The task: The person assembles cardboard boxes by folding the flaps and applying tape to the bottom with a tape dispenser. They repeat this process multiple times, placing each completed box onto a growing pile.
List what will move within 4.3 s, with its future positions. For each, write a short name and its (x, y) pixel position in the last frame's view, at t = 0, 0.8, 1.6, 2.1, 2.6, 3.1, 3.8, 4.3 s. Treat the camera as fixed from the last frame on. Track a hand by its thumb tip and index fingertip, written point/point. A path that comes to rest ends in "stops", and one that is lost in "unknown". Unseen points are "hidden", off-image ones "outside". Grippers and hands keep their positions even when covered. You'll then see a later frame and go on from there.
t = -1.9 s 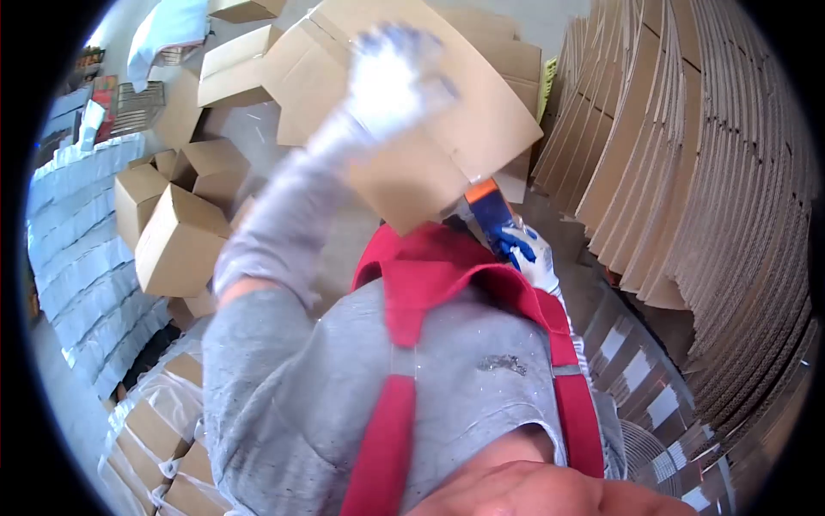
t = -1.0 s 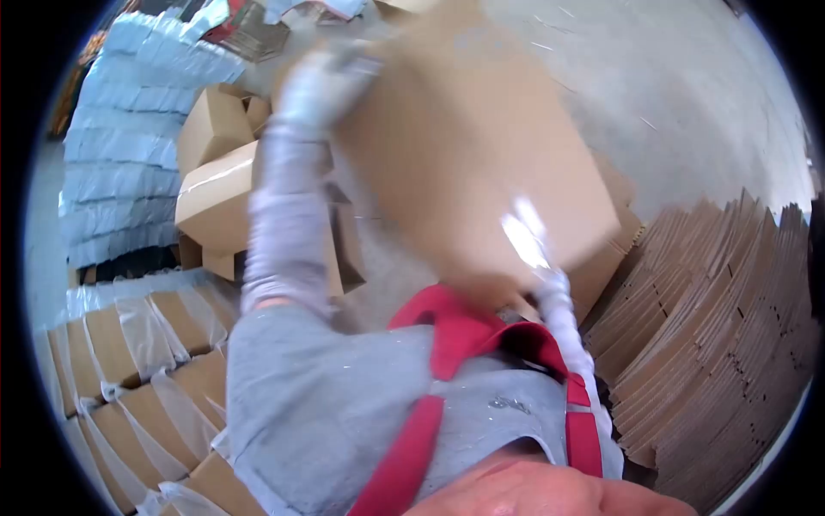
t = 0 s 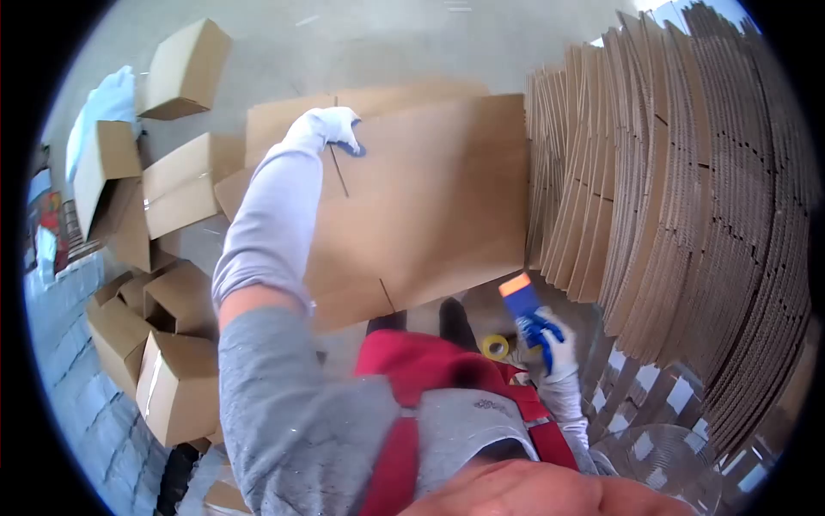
blue and orange tape dispenser: (522, 301) (355, 199) (570, 197) (567, 217) (586, 216) (499, 232) (384, 277) (397, 285)
brown cardboard box: (393, 206) (365, 284) (393, 302) (398, 298) (415, 293) (372, 281) (366, 279) (344, 280)
left hand: (359, 156)/(354, 129) (439, 345)/(473, 333) (314, 411)/(299, 374) (430, 376)/(429, 349) (274, 209)/(224, 200) (228, 205)/(195, 183) (265, 203)/(258, 177) (339, 289)/(354, 271)
right hand: (539, 333)/(535, 317) (315, 244)/(363, 201) (563, 240)/(566, 204) (558, 262)/(560, 229) (563, 258)/(569, 225) (486, 287)/(476, 273) (431, 325)/(414, 321) (447, 332)/(430, 325)

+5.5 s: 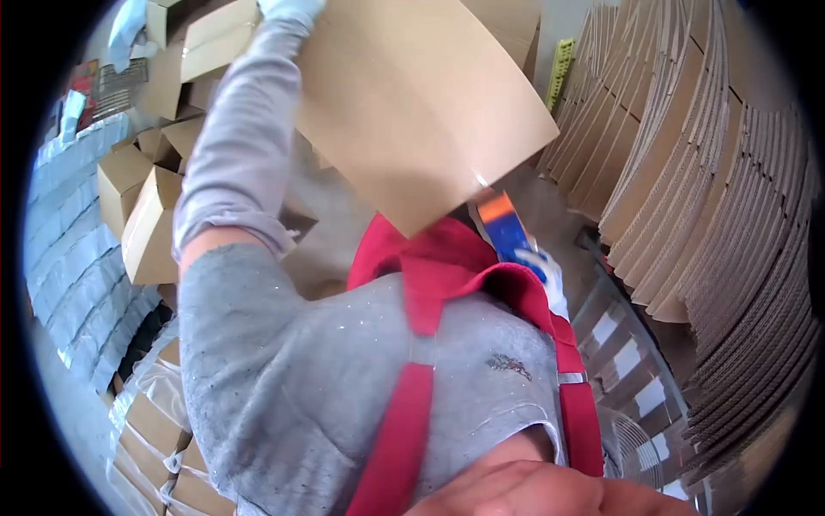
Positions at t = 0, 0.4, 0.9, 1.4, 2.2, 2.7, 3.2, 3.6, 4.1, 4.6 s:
blue and orange tape dispenser: (503, 226) (463, 207) (454, 176) (444, 146) (483, 230) (502, 182) (672, 99) outside outside (532, 42)
brown cardboard box: (419, 103) (402, 71) (280, 61) (144, 103) stops
brown cardboard box: hidden hidden outside outside (412, 38) (395, 52) (328, 88) (241, 141) (260, 102) (330, 125)
left hand: outside (480, 143)/(500, 99) (178, 49)/(174, 59) (336, 43)/(325, 26) outside (401, 22)/(399, 9) (348, 48)/(370, 12) (272, 110)/(281, 102) (313, 190)/(299, 161) (476, 248)/(470, 197)
right hand: (517, 271)/(517, 256) (472, 213)/(469, 206) (410, 137)/(417, 121) (451, 156)/(448, 147) (488, 237)/(487, 236) (511, 201)/(506, 196) (679, 212)/(688, 164) (361, 3)/outside outside (504, 85)/(520, 65)

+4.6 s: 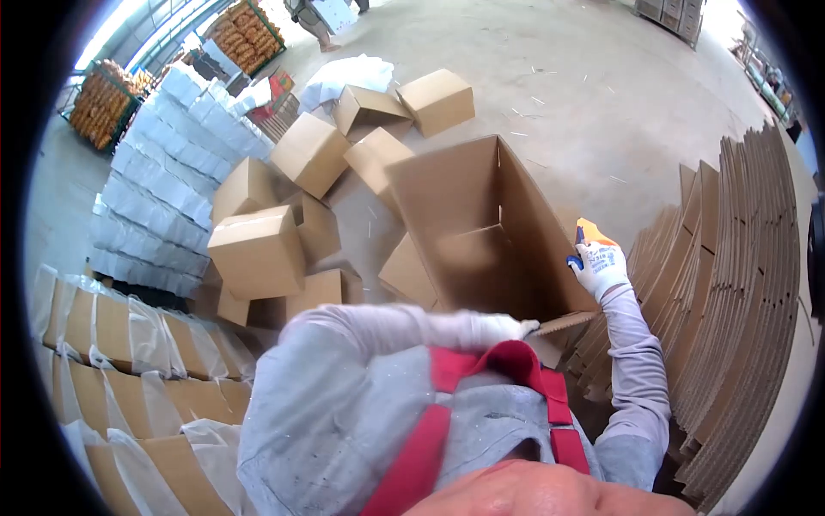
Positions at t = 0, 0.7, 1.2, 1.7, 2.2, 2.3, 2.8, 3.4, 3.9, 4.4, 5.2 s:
blue and orange tape dispenser: (590, 237) (592, 238) (568, 244) (545, 249) (501, 250) (499, 248) (497, 250) (491, 214) (524, 380) (508, 378) (443, 284)
brown cardboard box: (490, 239) (489, 235) (472, 239) (484, 234) (485, 232) (485, 232) (485, 232) (498, 271) (499, 294) (492, 257) (261, 176)
left hand: (531, 353)/(534, 328) (460, 307)/(456, 293) (475, 234)/(474, 226) (493, 175)/(486, 157) (476, 182)/(477, 194) (486, 212)/(481, 222) (479, 213)/(480, 214) (467, 199)/(470, 197) (500, 179)/(488, 176) (536, 340)/(560, 321) (364, 127)/(356, 111)
right hand: (571, 260)/(582, 252) (572, 263)/(581, 255) (530, 277)/(545, 257) (534, 289)/(531, 269) (505, 294)/(502, 278) (504, 291)/(500, 275) (506, 290)/(501, 276) (495, 236)/(493, 230) (524, 417)/(526, 402) (509, 371)/(510, 365) (452, 295)/(447, 285)

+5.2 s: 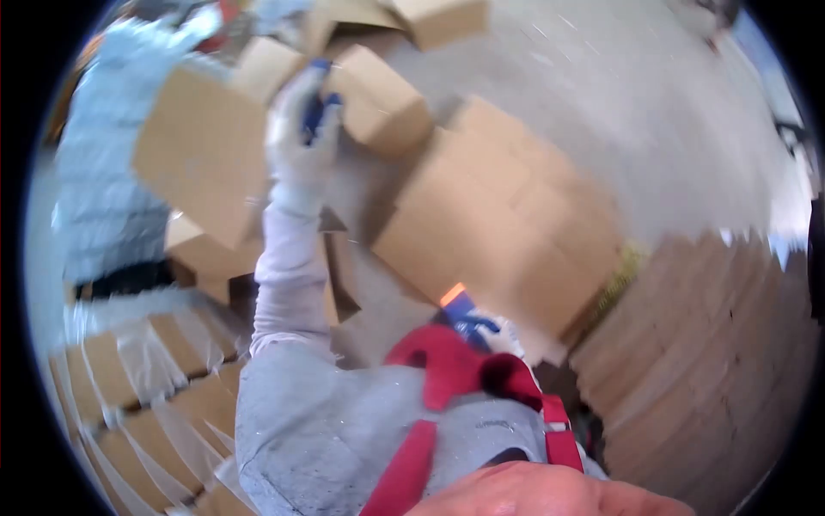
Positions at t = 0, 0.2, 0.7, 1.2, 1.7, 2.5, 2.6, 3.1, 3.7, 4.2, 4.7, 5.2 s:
blue and orange tape dispenser: (464, 312) (529, 344) (561, 393) (638, 303) (670, 292) (654, 327) (653, 332) (658, 332) (601, 318) (538, 298) (541, 311) (551, 278)
brown cardboard box: (206, 155) (278, 71) stops
brown cardboard box: (496, 226) (496, 226) (542, 255) (556, 371) (551, 396) (564, 364) (559, 348) (573, 342) (534, 305) (535, 290) (536, 285) (526, 276)
left hand: (346, 106)/(327, 77) (526, 194)/(533, 171) (547, 203)/(554, 183) (531, 325)/(541, 321) (474, 385)/(478, 367) (510, 442)/(512, 413) (499, 425)/(504, 397) (545, 210)/(548, 182) (552, 178)/(541, 143) (536, 175)/(531, 154) (535, 274)/(527, 281) (498, 177)/(492, 176)
right hand: (474, 328)/(468, 314) (528, 360)/(530, 352) (561, 412)/(564, 401) (610, 329)/(619, 312) (644, 305)/(658, 279) (628, 350)/(639, 334) (628, 354)/(638, 338) (628, 351)/(638, 340) (571, 350)/(570, 339) (537, 356)/(532, 345) (545, 360)/(539, 351) (551, 321)/(547, 307)

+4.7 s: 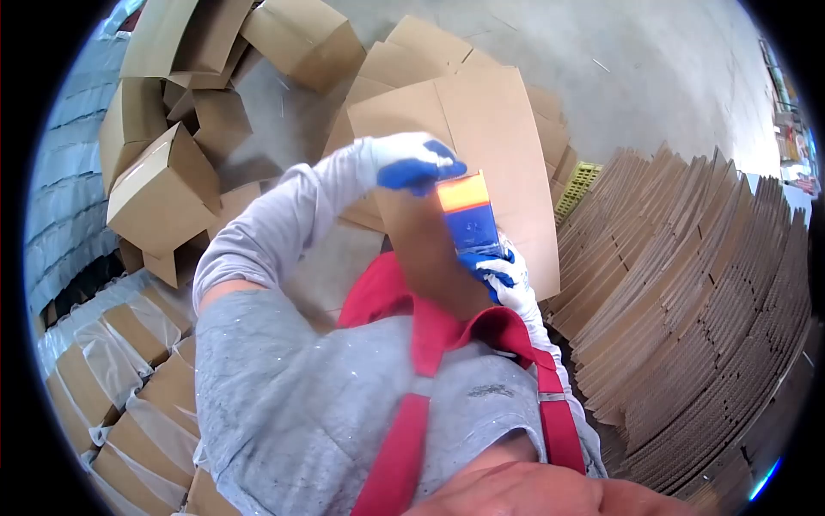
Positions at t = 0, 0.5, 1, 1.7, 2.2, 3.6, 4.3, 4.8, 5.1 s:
blue and orange tape dispenser: (470, 218) (474, 176) (499, 346) (487, 323) (306, 219) (610, 151) (632, 226) (615, 247) (613, 249)
brown cardboard box: (458, 187) (458, 189) (476, 236) (492, 223) (175, 143) (88, 287) (88, 287) hidden hidden
brown cardboard box: hidden hidden hidden (580, 214) (580, 214) (460, 162) (487, 202) (492, 218) (496, 209)
left hand: (455, 173)/(448, 183) (417, 85)/(413, 86) (495, 86)/(472, 71) (499, 143)/(499, 103) unknown
right hand: (482, 275)/(472, 264) (479, 227)/(473, 210) (500, 386)/(500, 377) (489, 324)/(490, 315) (333, 251)/(314, 232) (588, 187)/(601, 160) (610, 249)/(618, 234) (586, 275)/(595, 255) (585, 276)/(593, 255)

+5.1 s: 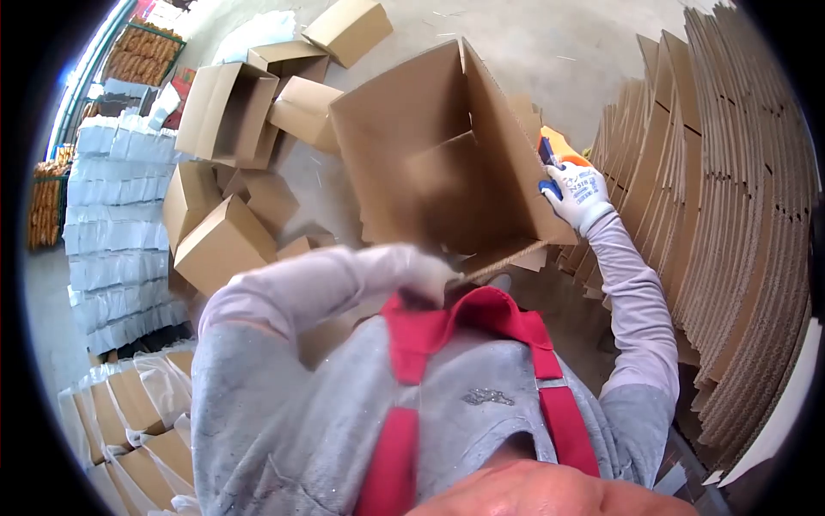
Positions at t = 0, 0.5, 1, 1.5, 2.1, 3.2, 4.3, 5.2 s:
blue and orange tape dispenser: (558, 152) (564, 151) (511, 170) (440, 158) (445, 174) (513, 303) hidden (499, 314)
brown cardboard box: (445, 161) (445, 158) (424, 167) (448, 169) (422, 148) (465, 203) (335, 160) (203, 164)
brown cardboard box: (496, 114) (496, 114) (496, 114) (496, 114) (496, 114) (496, 114) (496, 114) (453, 158)
left hand: (445, 309)/(447, 294) (430, 108)/(434, 82) (376, 79)/(366, 66) (436, 88)/(423, 82) (425, 142)/(419, 155) (443, 90)/(431, 88) (237, 148)/(234, 150) (470, 132)/(474, 115)
right hand: (545, 185)/(549, 170) (547, 186)/(552, 170) (490, 213)/(483, 193) (454, 203)/(447, 187) (458, 216)/(450, 202) (523, 347)/(521, 331) (442, 216)/(446, 211) (499, 318)/(499, 315)

